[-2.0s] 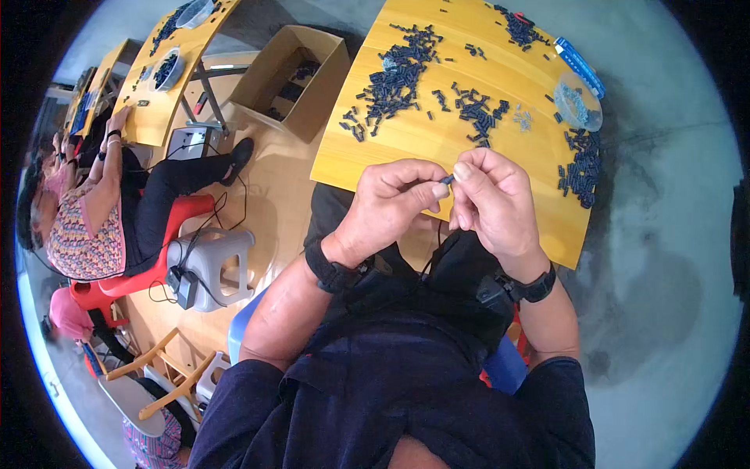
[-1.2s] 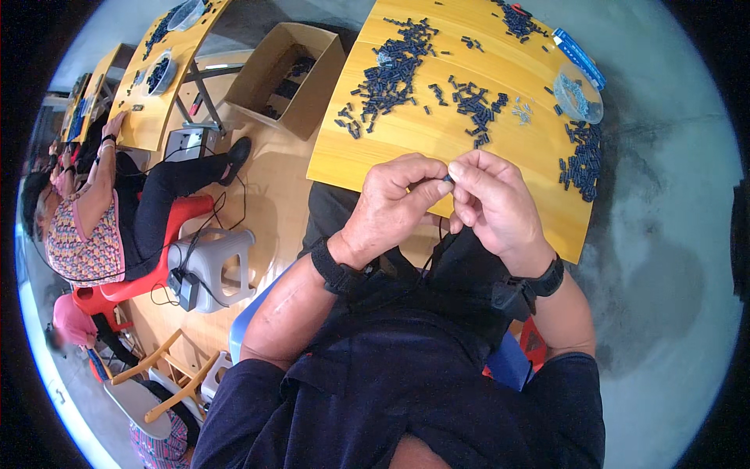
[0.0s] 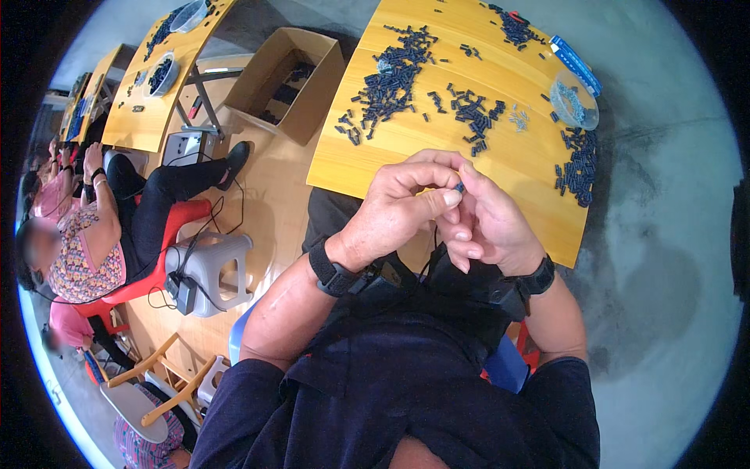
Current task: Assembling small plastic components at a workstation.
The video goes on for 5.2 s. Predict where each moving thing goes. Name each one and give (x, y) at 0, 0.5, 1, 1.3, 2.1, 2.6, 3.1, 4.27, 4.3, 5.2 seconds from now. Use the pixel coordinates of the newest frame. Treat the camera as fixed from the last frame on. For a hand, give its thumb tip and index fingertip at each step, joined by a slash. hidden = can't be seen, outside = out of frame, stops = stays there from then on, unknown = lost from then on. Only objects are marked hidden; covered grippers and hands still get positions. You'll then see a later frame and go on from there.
small black plastic connector: (458, 188) (453, 190) (453, 200) hidden hidden (445, 201) (440, 207) hidden hidden (526, 174)
left hand: (457, 195)/(460, 200) (453, 198)/(464, 200) (455, 205)/(466, 195) (453, 201)/(461, 203) (445, 207)/(452, 208) (440, 210)/(449, 206) (439, 219)/(448, 216) (447, 218)/(457, 205) (449, 217)/(458, 205) (401, 159)/(403, 157)
right hand: (468, 161)/(456, 207) (459, 166)/(459, 214) (455, 178)/(459, 227) (455, 175)/(449, 219) (451, 185)/(442, 224) (468, 178)/(447, 235) (448, 191)/(407, 192) (452, 198)/(443, 221) (452, 197)/(444, 220) (521, 176)/(524, 179)

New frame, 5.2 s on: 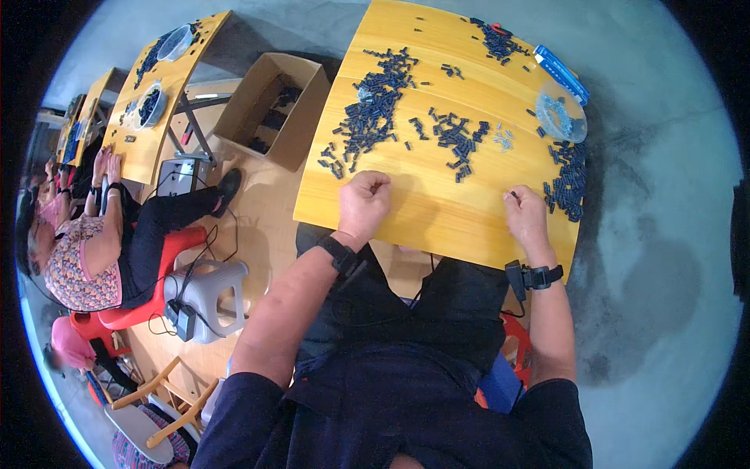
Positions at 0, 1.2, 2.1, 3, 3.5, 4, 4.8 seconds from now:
small black plastic sleeve: hidden hidden (476, 156) (433, 202) (391, 197) stops
tiny silver metal insert: hidden hidden hidden hidden hidden (503, 145) (490, 166)
left hand: (386, 187)/(387, 185) (393, 188)/(389, 189) (393, 187)/(386, 186) (430, 215)/(441, 198) (391, 201)/(394, 199) stops
right hand: (508, 196)/(511, 199) (492, 163)/(494, 161) (478, 163)/(475, 166) (447, 207)/(432, 207) (511, 164)/(511, 164) (505, 150)/(507, 155) (500, 167)/(491, 160)

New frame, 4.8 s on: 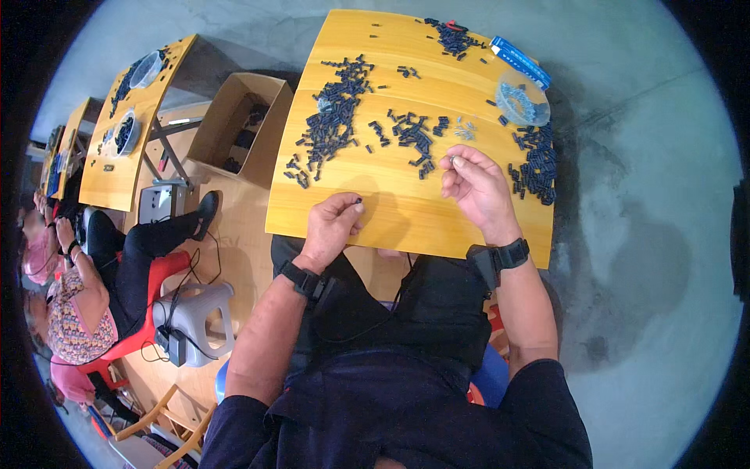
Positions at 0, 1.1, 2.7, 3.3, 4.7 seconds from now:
small black plastic sleeve: (359, 200) (368, 198) (390, 215) (390, 222) (386, 232)
tiny silver metal insert: (451, 158) (436, 176) (398, 215) (395, 220) hidden
left hand: (360, 207)/(362, 203) (368, 206)/(373, 199) (385, 227)/(396, 213) (387, 234)/(399, 220) (384, 237)/(391, 238)
right hand: (462, 158)/(452, 152) (454, 176)/(442, 169) (410, 211)/(401, 216) (406, 218)/(397, 216) (395, 237)/(394, 237)

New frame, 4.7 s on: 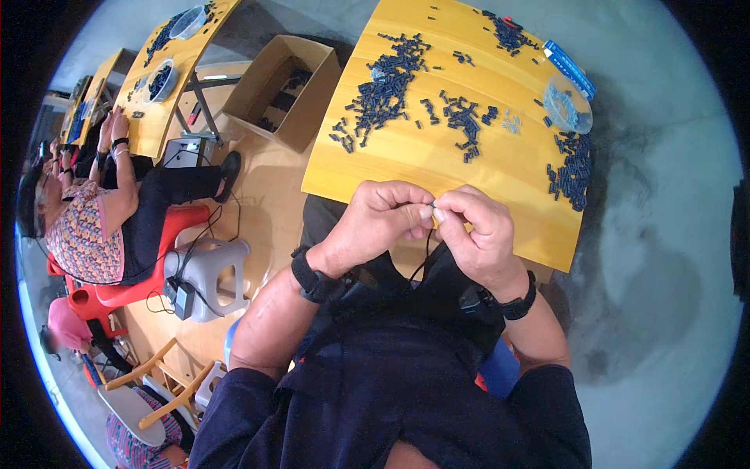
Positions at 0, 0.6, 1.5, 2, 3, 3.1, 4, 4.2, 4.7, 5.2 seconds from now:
small black plastic sleeve: (432, 205) (424, 196) (424, 183) (433, 189) (432, 193) (434, 194) hidden hidden hidden (479, 203)
small black plastic plug: hidden hidden (455, 151) (443, 186) (436, 193) (437, 194) hidden hidden hidden (483, 200)
left hand: (429, 210)/(435, 212) (420, 202)/(428, 199) (417, 191)/(427, 183) (424, 199)/(433, 193) (427, 200)/(437, 196) (430, 201)/(439, 196) (448, 207)/(458, 213) (464, 218)/(470, 224) (474, 226)/(487, 223) (472, 212)/(480, 204)
right hand: (442, 211)/(441, 211) (419, 127)/(428, 129) (464, 143)/(455, 141) (455, 178)/(445, 175) (443, 187)/(441, 184) (444, 188)/(444, 184) (460, 200)/(458, 195) (472, 208)/(470, 204) (492, 215)/(487, 205) (515, 175)/(476, 216)

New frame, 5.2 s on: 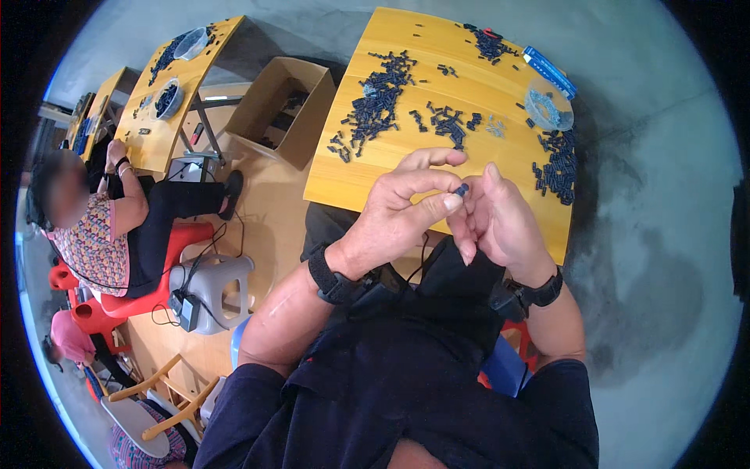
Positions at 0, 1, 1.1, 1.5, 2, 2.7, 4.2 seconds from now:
left hand: (455, 199)/(463, 192) (448, 202)/(462, 201) (450, 201)/(462, 204) (448, 198)/(457, 196) (455, 204)/(458, 201) (453, 200)/(462, 192) (437, 219)/(448, 216)
right hand: (491, 163)/(460, 204) (470, 165)/(460, 225) (473, 166)/(457, 220) (473, 181)/(465, 181) (462, 191)/(458, 194) (482, 160)/(458, 217) (445, 192)/(436, 235)

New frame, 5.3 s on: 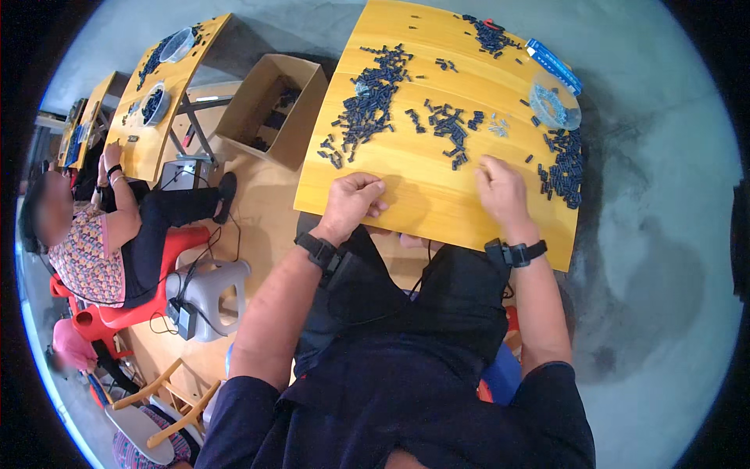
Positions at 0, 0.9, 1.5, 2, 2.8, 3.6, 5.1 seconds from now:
small black plastic sleeve: hidden (461, 169) (461, 184) (449, 199) (424, 226) hidden (427, 201)
left hand: (381, 185)/(384, 189) (380, 183)/(383, 186) (403, 192)/(407, 187) (450, 204)/(452, 201) (419, 228)/(423, 230) (399, 198)/(400, 209) (420, 206)/(429, 208)
right hand: (481, 171)/(484, 160) (462, 173)/(464, 162) (465, 189)/(458, 184) (457, 204)/(452, 195) (429, 233)/(419, 224) (512, 113)/(514, 115) (439, 194)/(436, 203)

